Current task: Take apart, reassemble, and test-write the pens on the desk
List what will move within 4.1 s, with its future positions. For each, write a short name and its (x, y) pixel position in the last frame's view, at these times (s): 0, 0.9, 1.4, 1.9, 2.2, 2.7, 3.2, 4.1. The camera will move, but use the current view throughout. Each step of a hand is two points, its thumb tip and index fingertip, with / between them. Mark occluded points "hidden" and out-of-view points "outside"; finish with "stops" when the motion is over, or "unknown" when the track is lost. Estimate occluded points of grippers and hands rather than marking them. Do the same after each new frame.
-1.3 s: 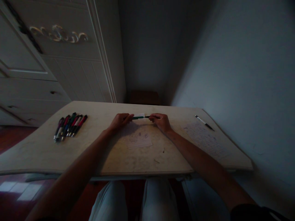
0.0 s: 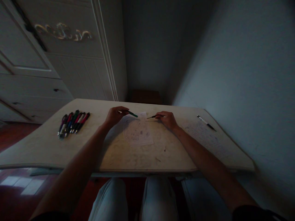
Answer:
green pen barrel: (132, 114) (135, 118) stops
thin ink refill: (149, 117) (144, 118) (145, 118) (145, 119) (143, 119) stops
left hand: (129, 112)/(129, 111) (139, 119)/(138, 120) (137, 119)/(137, 119) (136, 120)/(136, 120) (134, 117)/(133, 118) (134, 118)/(134, 118) (133, 116)/(133, 116) (134, 120)/(134, 119)

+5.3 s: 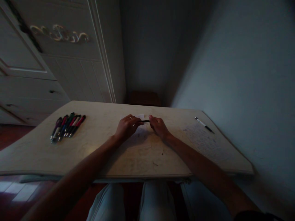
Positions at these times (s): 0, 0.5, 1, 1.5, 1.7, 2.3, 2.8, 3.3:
black pen grip section: (145, 122) (145, 122) (144, 122) (144, 122) (144, 122) (143, 122) (141, 126) (140, 124)
left hand: (143, 123)/(142, 123) (142, 123)/(141, 126) (140, 124)/(140, 126) (140, 123)/(140, 125) (141, 124)/(140, 126) (141, 124)/(139, 126) (142, 129)/(140, 125) (121, 115)/(126, 114)
right hand: (149, 115)/(152, 126) (149, 118)/(151, 126) (149, 119)/(150, 126) (151, 116)/(150, 125) (148, 119)/(150, 126) (151, 119)/(151, 120) (151, 121)/(150, 122) (162, 109)/(162, 118)

